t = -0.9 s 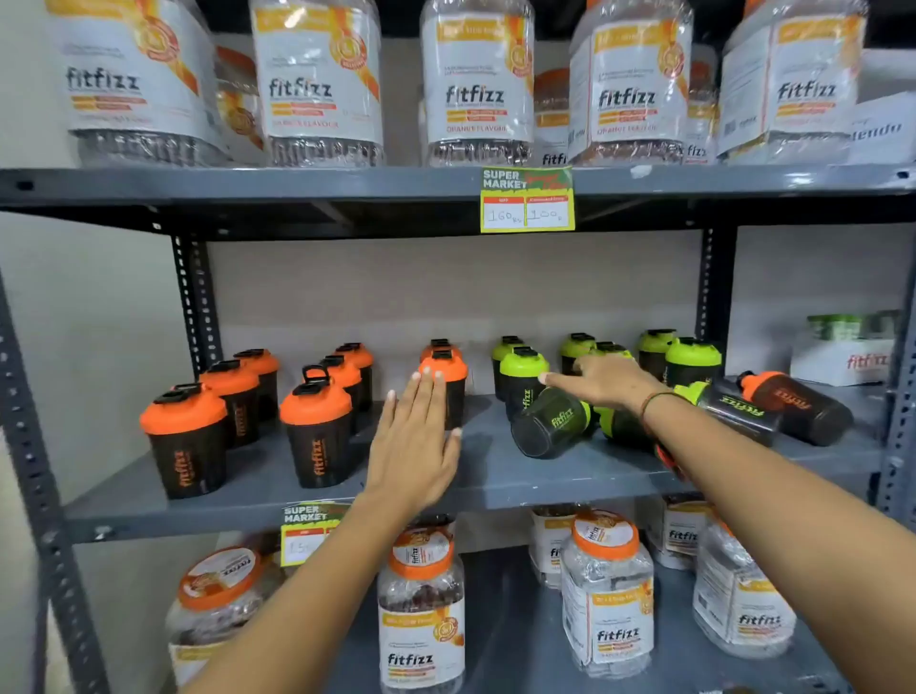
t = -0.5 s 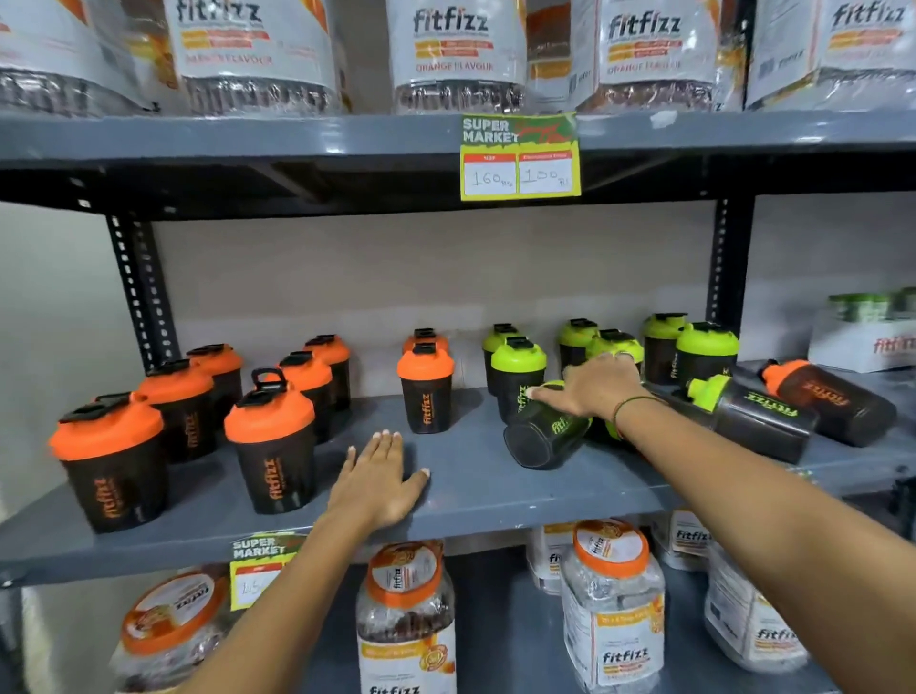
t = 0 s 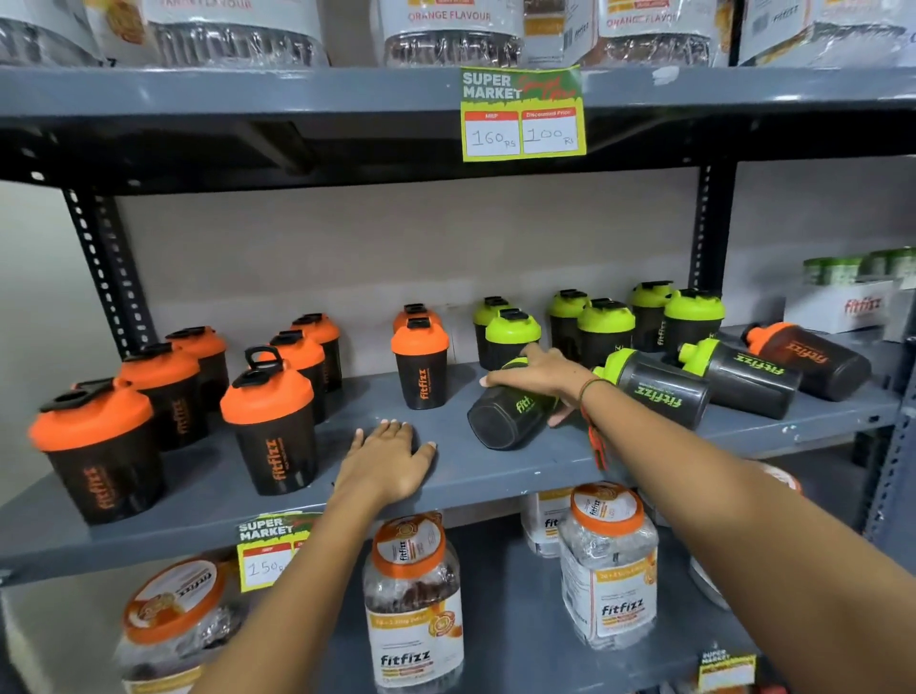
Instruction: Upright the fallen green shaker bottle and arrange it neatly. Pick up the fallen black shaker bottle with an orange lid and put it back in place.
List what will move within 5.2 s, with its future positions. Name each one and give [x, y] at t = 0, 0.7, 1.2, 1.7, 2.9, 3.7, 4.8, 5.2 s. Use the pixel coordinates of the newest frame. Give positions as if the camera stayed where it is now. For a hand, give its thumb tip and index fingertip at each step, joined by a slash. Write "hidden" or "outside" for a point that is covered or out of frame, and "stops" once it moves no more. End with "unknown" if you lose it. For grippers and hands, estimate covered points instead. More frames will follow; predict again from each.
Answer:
black shaker bottle with green lid: [511, 409] [528, 383] [541, 386] stops
black shaker bottle with green lid: [654, 389] [654, 389] [654, 389] [638, 387] [650, 371] stops
black shaker bottle with green lid and loop: [741, 378] [741, 378] [741, 378] [741, 378] [741, 378] [751, 341] [746, 352] [746, 352]
black shaker bottle with orange lid: [809, 361] [809, 361] [809, 361] [809, 361] [809, 361] [809, 361] [808, 358] [840, 241]
left hand: [432, 440]/[409, 423] [431, 442]/[415, 446] [432, 442]/[416, 449] [440, 440]/[426, 446] [441, 440]/[421, 420] stops
right hand: [482, 380]/[524, 357] [507, 391]/[519, 342] [580, 320]/[600, 286] [618, 412]/[633, 346] [709, 345]/[729, 317] [709, 333]/[768, 317] [771, 362]/[813, 337] [803, 239]/[871, 217]

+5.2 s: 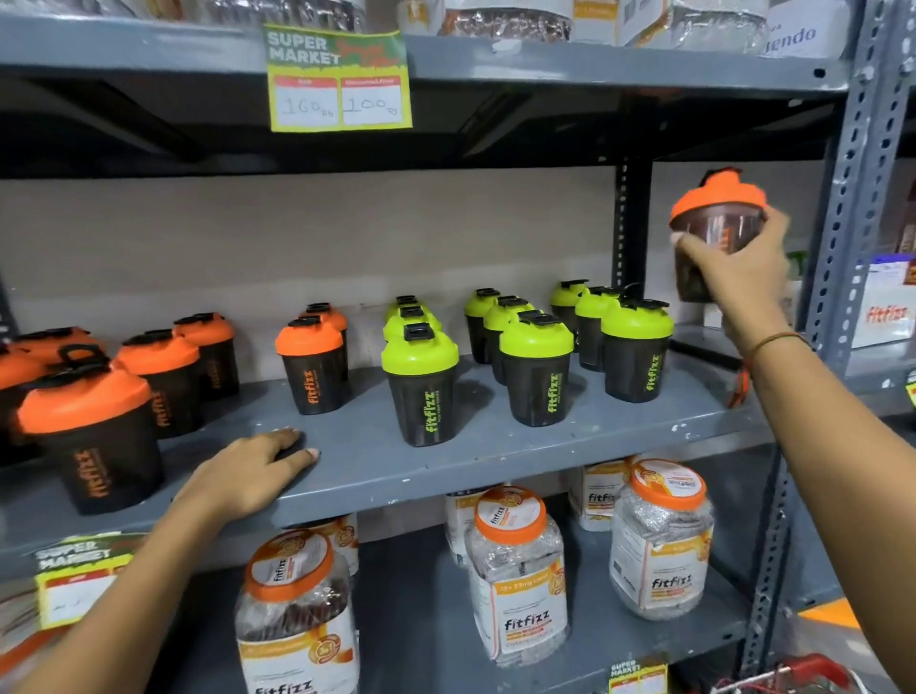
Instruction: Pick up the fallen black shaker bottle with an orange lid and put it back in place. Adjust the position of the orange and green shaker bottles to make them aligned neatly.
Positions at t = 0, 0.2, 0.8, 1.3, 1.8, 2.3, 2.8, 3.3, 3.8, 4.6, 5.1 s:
black shaker bottle with green lid: [537, 369] [537, 369] [537, 369] [537, 369] [537, 369] [537, 369] [537, 369] [537, 369] [540, 362] [560, 364] [559, 364]
black shaker bottle with green lid and loop: [635, 349] [635, 349] [635, 349] [635, 349] [635, 349] [635, 349] [635, 349] [635, 349] [637, 350] [660, 352] [660, 352]
black shaker bottle with orange lid: [717, 233] [655, 183] [299, 388] [295, 404] stops
left hand: [312, 446]/[297, 427] [303, 446]/[296, 437] [250, 458]/[252, 467] [249, 457]/[256, 466] [328, 439]/[287, 402] [322, 448]/[299, 415] [323, 447]/[280, 399] [532, 428]/[483, 352] [582, 404]/[517, 382] [602, 401]/[540, 383] [603, 400]/[535, 381]
right hand: [677, 230]/[747, 209] [615, 169]/[684, 151] [245, 423]/[325, 338] [259, 440]/[340, 350] [391, 414]/[453, 336] [400, 429]/[433, 370] [403, 430]/[440, 363] [599, 334]/[626, 308] [625, 379]/[635, 340] [649, 388]/[648, 348] [648, 385]/[653, 336]

